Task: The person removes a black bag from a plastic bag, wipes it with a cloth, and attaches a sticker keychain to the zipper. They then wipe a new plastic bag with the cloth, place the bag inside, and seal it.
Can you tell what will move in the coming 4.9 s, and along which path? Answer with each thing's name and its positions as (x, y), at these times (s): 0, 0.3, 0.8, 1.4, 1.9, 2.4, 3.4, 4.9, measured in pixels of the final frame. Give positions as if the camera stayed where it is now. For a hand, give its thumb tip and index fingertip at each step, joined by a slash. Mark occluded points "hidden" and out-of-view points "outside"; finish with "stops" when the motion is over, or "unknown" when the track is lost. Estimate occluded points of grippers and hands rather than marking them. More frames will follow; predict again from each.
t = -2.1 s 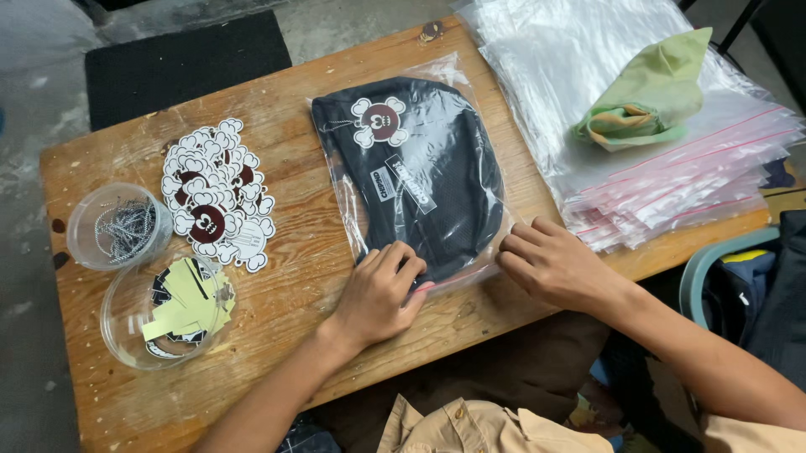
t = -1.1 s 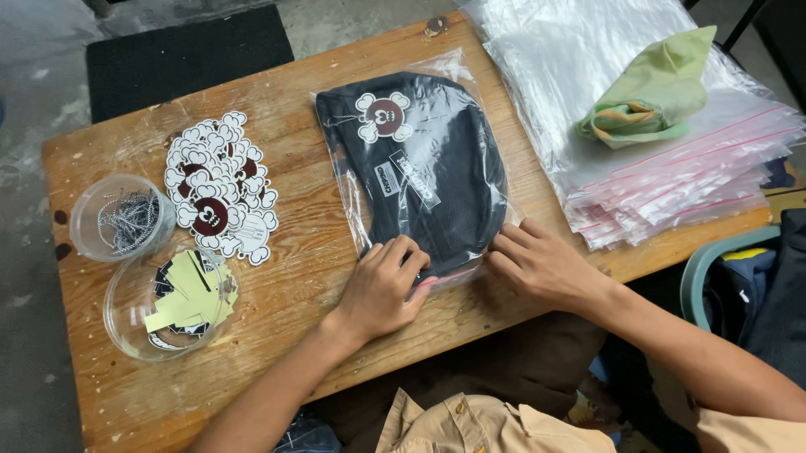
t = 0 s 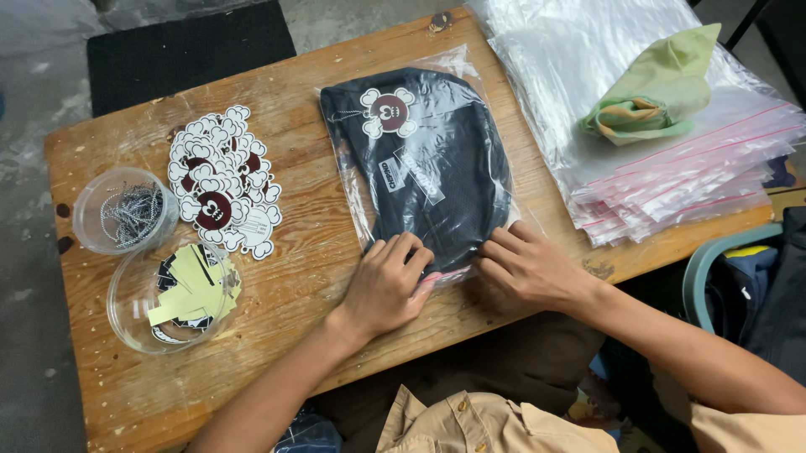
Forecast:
left hand: (437, 276)/(428, 265) (438, 277)/(429, 265) (435, 274)/(428, 263) (434, 270)/(429, 260) (428, 274)/(426, 257) (423, 275)/(425, 256) (400, 290)/(420, 255) (395, 295)/(419, 253)
right hand: (487, 272)/(494, 269) (478, 268)/(487, 268) (467, 269)/(475, 265) (458, 274)/(470, 272) (447, 272)/(457, 272) (445, 273)/(457, 272) (428, 279)/(442, 275) (423, 281)/(438, 274)

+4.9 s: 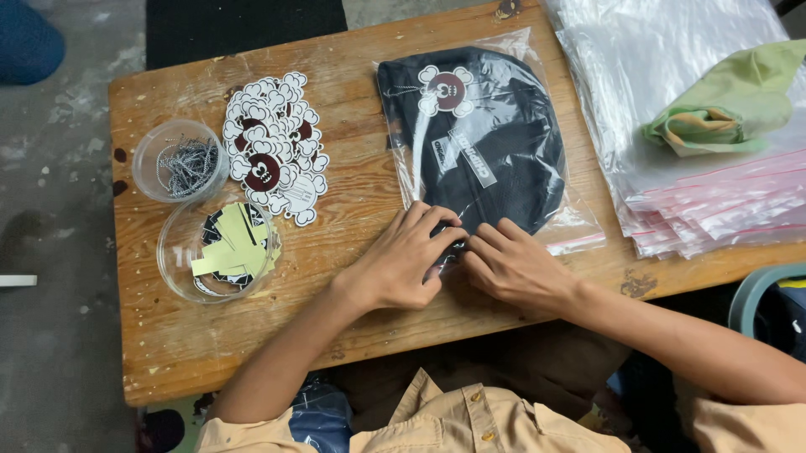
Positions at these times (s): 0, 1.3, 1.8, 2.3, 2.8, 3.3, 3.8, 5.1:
black pouch in clear zip bag with skull sticker: (476, 146) (475, 149) (465, 169) (480, 180) (555, 216) (515, 222) (486, 223) (482, 218)
left hand: (431, 277)/(460, 238) (420, 287)/(461, 239) (454, 266)/(426, 257) (470, 251)/(450, 238) (537, 238)/(553, 202) (474, 248)/(470, 199) (452, 252)/(452, 203) (490, 218)/(500, 155)
right hand: (462, 266)/(477, 261) (441, 270)/(458, 266) (474, 146)/(488, 125) (523, 88)/(535, 86) (628, 143)/(628, 132) (559, 244)/(555, 160) (472, 252)/(517, 175) (453, 269)/(508, 184)

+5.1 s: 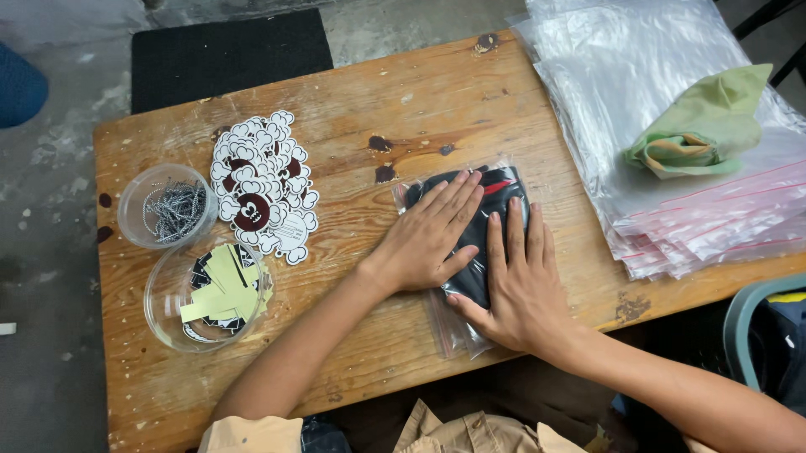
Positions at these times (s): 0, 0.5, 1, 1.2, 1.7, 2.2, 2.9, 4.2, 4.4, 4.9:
black pouch in clear zip bag with skull sticker: (471, 250) (470, 251) (471, 251) (471, 252) (479, 252) (489, 263) (488, 262) (491, 267) stops
left hand: (480, 251)/(485, 188) (479, 251)/(486, 192) (478, 252)/(485, 192) (478, 253)/(485, 192) (482, 257)/(484, 232) (471, 302)/(478, 274) (472, 303)/(478, 274) (474, 303)/(482, 275) stops
right hand: (446, 302)/(495, 216) (447, 300)/(494, 221) (451, 300)/(495, 225) (453, 301)/(496, 227) (516, 260)/(525, 224) (397, 182)/(405, 178) (392, 186)/(406, 186) (407, 197)/(415, 192) (400, 197)/(416, 194) (406, 202)/(424, 200)

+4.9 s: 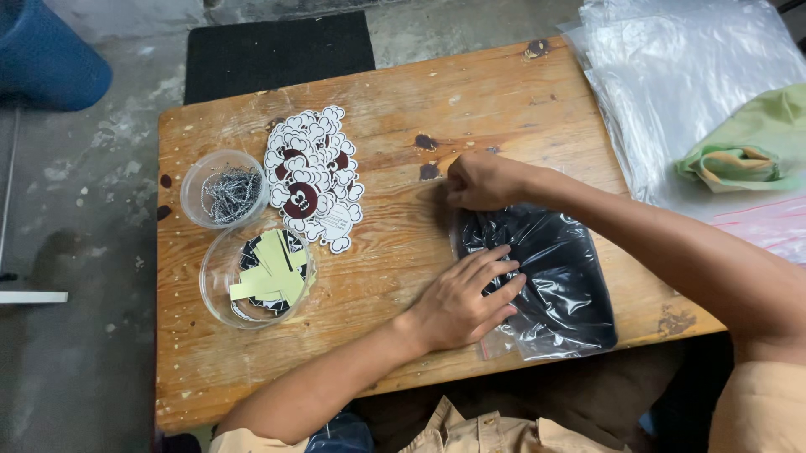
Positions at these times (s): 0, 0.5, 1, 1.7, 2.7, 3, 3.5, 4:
black pouch in clear zip bag with skull sticker: (534, 273) (535, 275) (535, 273) (533, 272) (534, 273) (536, 263) (635, 253) (411, 385)
left hand: (515, 307)/(527, 278) (517, 309)/(529, 280) (515, 309)/(528, 280) (515, 308)/(530, 278) (514, 307)/(527, 278) (478, 250)/(451, 216) (480, 253)/(448, 219) outside
right hand: (447, 201)/(463, 201) (450, 204)/(466, 206) (449, 193)/(457, 193) (449, 184)/(455, 187) (454, 200)/(458, 199) (491, 265)/(530, 207) (782, 226)/(742, 200) (529, 275)/(522, 268)

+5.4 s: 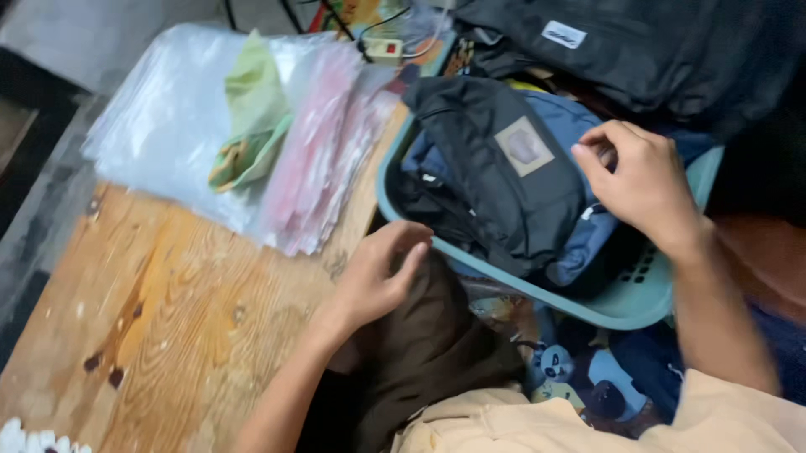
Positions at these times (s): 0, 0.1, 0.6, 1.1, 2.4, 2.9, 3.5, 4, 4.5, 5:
black zippered pouch with white label: (602, 40) (602, 40) (602, 40) (588, 40) (202, 357) (181, 372) stops
light green cloth: (253, 116) (253, 116) (253, 116) (253, 116) (253, 116) (253, 116) (259, 112) (218, 215) (133, 342) (310, 401)
left hand: (424, 245)/(432, 236) (453, 194)/(457, 190) (523, 86)/(522, 70) (560, 49)/(501, 67) (167, 392)/(138, 388) outside (159, 405)/(115, 394) (155, 405)/(112, 396) (148, 415)/(112, 401) (147, 413)/(109, 401)
right hand: (580, 150)/(587, 148) (604, 145)/(625, 145) (668, 108)/(690, 91) (614, 141)/(627, 108) (218, 299)/(181, 281) (134, 384)/(138, 364) (214, 176)/(207, 91) (177, 245)/(163, 227) (122, 370)/(104, 361) outside

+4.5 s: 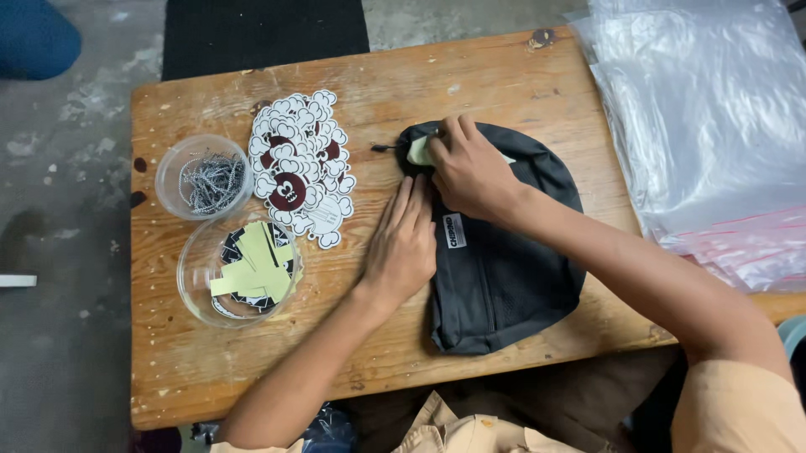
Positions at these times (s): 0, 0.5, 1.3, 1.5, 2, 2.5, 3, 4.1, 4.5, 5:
light green cloth: (428, 150) (535, 372) (446, 177) (451, 164) (518, 166) (576, 318) (485, 207) (477, 286) (535, 311) (508, 153)
left hand: (431, 226)/(429, 188) (434, 225)/(432, 188) (459, 249)/(464, 212) (459, 248)/(465, 206) (457, 250)/(464, 205) (457, 253)/(468, 209) (462, 252)/(462, 217) (457, 261)/(468, 210) (462, 254)/(472, 212) (530, 231)/(526, 210)
right hand: (435, 170)/(441, 152) (516, 374)/(490, 368) (459, 192)/(454, 175) (467, 179)/(453, 158) (532, 199)/(526, 174) (576, 318)/(570, 309) (511, 221)/(507, 202) (490, 299)/(478, 278) (580, 302)/(560, 281) (528, 176)/(528, 147)

